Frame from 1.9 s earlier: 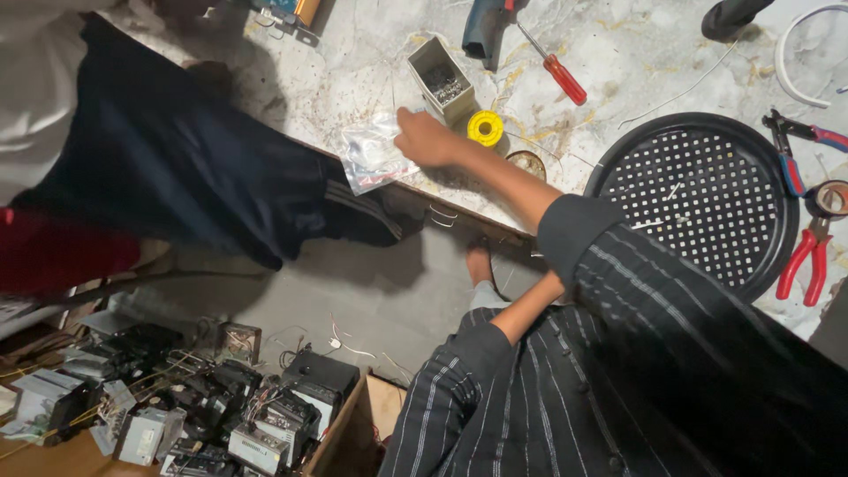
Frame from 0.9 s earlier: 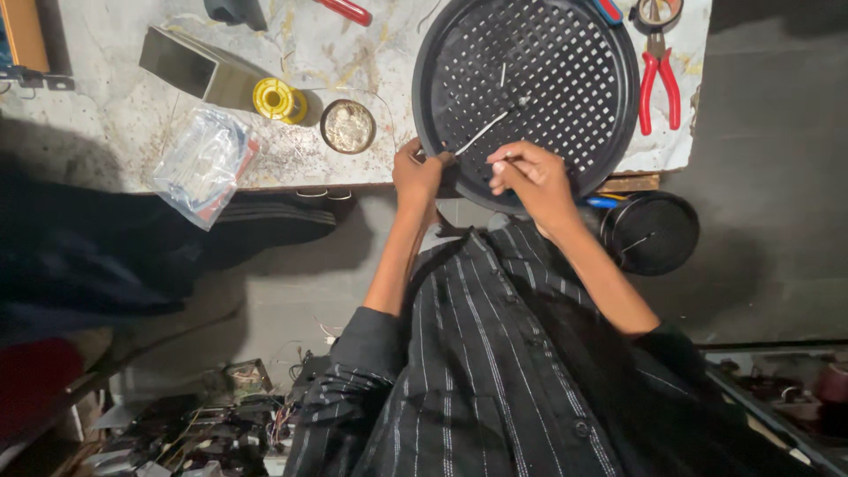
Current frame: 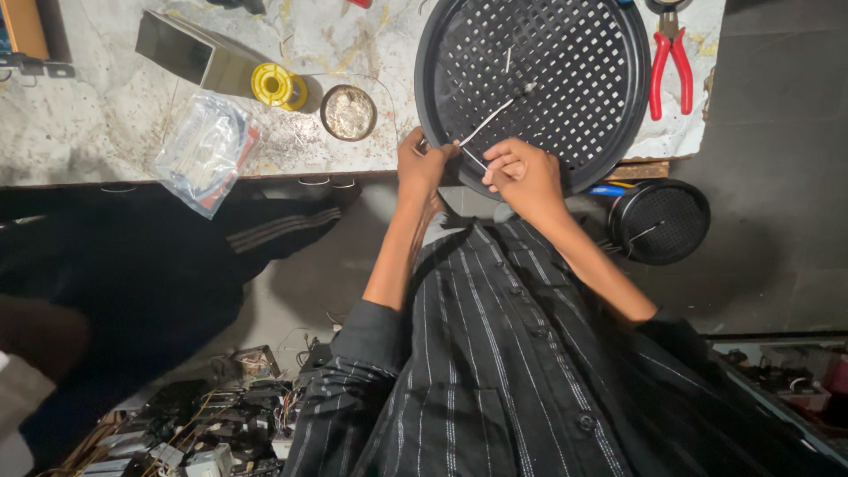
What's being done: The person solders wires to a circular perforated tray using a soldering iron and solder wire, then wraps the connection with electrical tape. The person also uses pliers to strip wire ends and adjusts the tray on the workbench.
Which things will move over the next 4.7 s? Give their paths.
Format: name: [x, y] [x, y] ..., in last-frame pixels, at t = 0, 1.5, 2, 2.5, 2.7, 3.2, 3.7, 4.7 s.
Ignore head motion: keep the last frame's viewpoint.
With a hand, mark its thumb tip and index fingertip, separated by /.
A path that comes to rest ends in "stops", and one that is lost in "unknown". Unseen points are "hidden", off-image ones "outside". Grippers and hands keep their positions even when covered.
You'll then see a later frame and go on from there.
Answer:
white wire: [480, 129] [472, 128] [483, 125] [483, 124] [483, 123] [493, 109] [479, 121] [460, 141]
left hand: [455, 147]/[448, 132] [436, 130]/[436, 121] [465, 133]/[463, 126] [465, 131]/[467, 125] [463, 132]/[468, 118] [467, 133]/[466, 115] [452, 144]/[444, 124] [453, 150]/[446, 139]
right hand: [492, 171]/[487, 160] [472, 150]/[476, 145] [476, 139]/[477, 133] [477, 141]/[476, 134] [476, 141]/[474, 137] [475, 134]/[476, 129] [480, 148]/[481, 142] [479, 140]/[468, 136]

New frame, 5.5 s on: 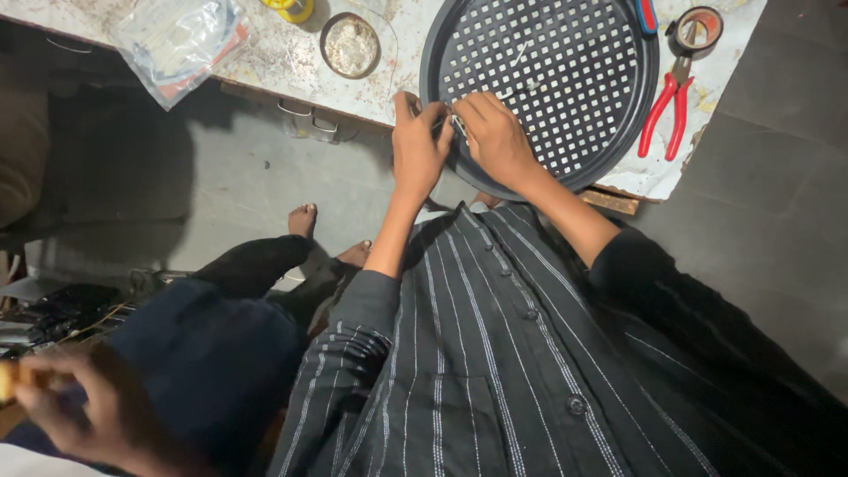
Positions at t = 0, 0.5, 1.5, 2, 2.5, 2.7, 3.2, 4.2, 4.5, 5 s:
white wire: [457, 122] [457, 121] [454, 111] [449, 112] [452, 116] [457, 118] [452, 113] [475, 107] [460, 113] [420, 128]
left hand: [450, 120]/[444, 109] [450, 120]/[444, 109] [449, 118]/[444, 108] [451, 116]/[442, 108] [453, 119]/[444, 110] [450, 120]/[442, 110] [448, 117]/[443, 110] [444, 117]/[439, 102] [419, 128]/[407, 114] [337, 160]/[335, 166]
right hand: [466, 125]/[456, 107] [462, 128]/[461, 111] [448, 88]/[453, 87] [451, 97]/[452, 101] [460, 106]/[458, 98] [454, 85]/[455, 80] [465, 111]/[461, 101] [526, 77]/[535, 68] [645, 99]/[683, 87] [617, 21]/outside

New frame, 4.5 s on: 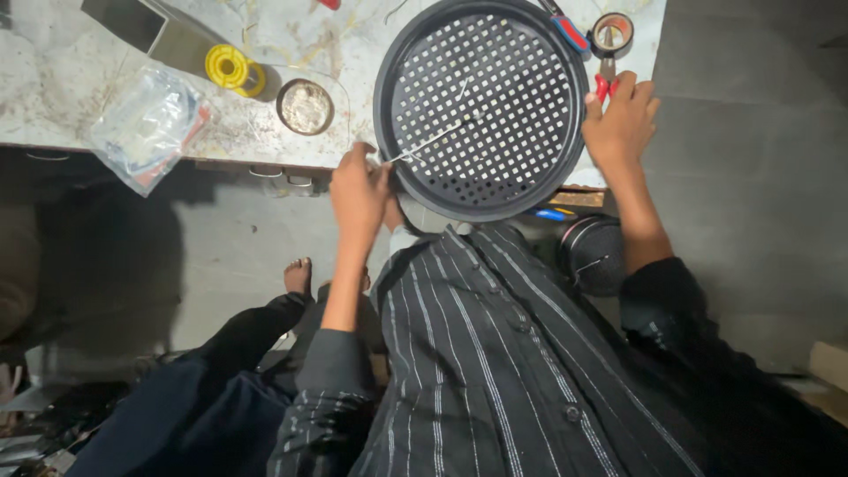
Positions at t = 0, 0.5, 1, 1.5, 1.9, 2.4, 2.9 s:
white wire: [421, 146] [388, 166] [403, 156] [426, 145] [420, 146] [422, 144] [416, 151]
blue and red wire cutters: [566, 24] [566, 24] [539, 10] [450, 158] [430, 163] [429, 164] [515, 11]
left hand: [386, 166]/[373, 156] [315, 211]/[315, 217] [315, 177]/[307, 175] [415, 136]/[408, 134] [416, 134]/[409, 134] [415, 129]/[407, 133] [353, 174]/[339, 196]
right hand: [589, 99]/[619, 82] [544, 38]/outside [555, 31]/outside [473, 180]/[460, 135] [456, 179]/[443, 136] [451, 174]/[441, 141] [518, 21]/outside

